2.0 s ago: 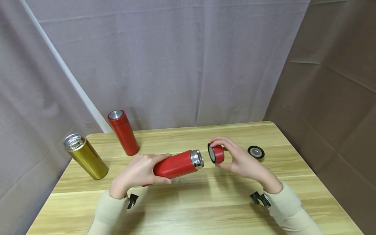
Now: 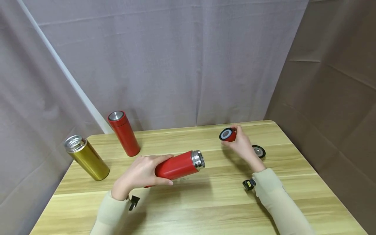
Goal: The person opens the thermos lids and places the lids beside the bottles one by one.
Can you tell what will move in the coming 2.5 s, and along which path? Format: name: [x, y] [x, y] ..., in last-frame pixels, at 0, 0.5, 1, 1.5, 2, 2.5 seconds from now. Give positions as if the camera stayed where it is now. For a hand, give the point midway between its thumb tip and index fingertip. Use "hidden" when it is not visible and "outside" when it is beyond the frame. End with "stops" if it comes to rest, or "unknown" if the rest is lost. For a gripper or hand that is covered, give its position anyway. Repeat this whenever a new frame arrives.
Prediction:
red thermos bottle: [176, 167] [175, 166] [175, 167] [173, 167] [171, 164] [158, 150]
red thermos lid: [228, 135] [229, 138] [229, 141] [230, 143] stops
left hand: [180, 169] [180, 169] [180, 169] [177, 169] [175, 167] [163, 153]
right hand: [233, 134] [234, 137] [234, 140] stops

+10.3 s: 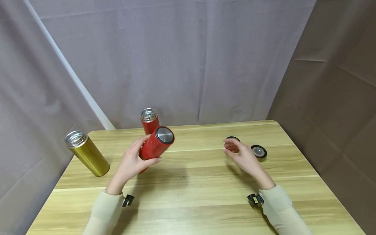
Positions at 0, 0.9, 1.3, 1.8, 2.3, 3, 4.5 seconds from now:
red thermos bottle: [151, 150] [174, 162] [178, 168] [180, 169] [179, 171] [177, 173] [171, 179]
red thermos lid: [163, 138] [194, 156] [199, 163] [200, 163] [201, 165] [201, 169] [198, 177]
left hand: [164, 147] [186, 162] [191, 168] [193, 168] [193, 171] [191, 173] [189, 181]
right hand: [229, 145] [215, 148] [208, 155] [205, 160] [204, 165] [203, 169] [198, 179]

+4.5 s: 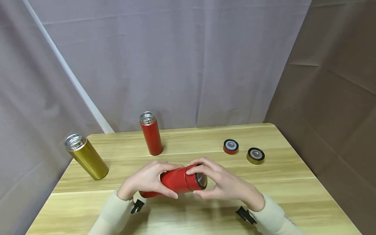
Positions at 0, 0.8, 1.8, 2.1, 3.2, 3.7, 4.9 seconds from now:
red thermos bottle: [170, 181] [173, 175] [173, 173] [173, 175] stops
red thermos lid: [197, 179] [198, 173] [198, 171] [198, 173] [197, 172] [196, 171] [196, 175]
left hand: [188, 182] [187, 175] [188, 174] [188, 175] [186, 174] stops
right hand: [197, 181] [199, 172] [202, 170] [205, 177] [202, 171] [201, 170] [203, 174]

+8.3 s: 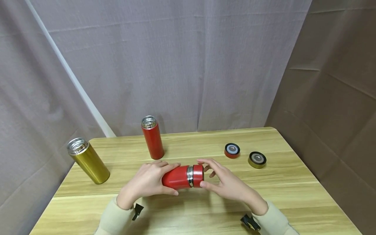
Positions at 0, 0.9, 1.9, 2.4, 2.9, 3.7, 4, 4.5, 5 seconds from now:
red thermos lid: [199, 176] [200, 178] [200, 179] [201, 177] [200, 177] [215, 164] [226, 164] [237, 171] [238, 171]
right hand: [204, 171] [203, 178] [204, 179] [206, 178] [206, 176] [222, 166] [232, 164] [241, 171] [243, 170]

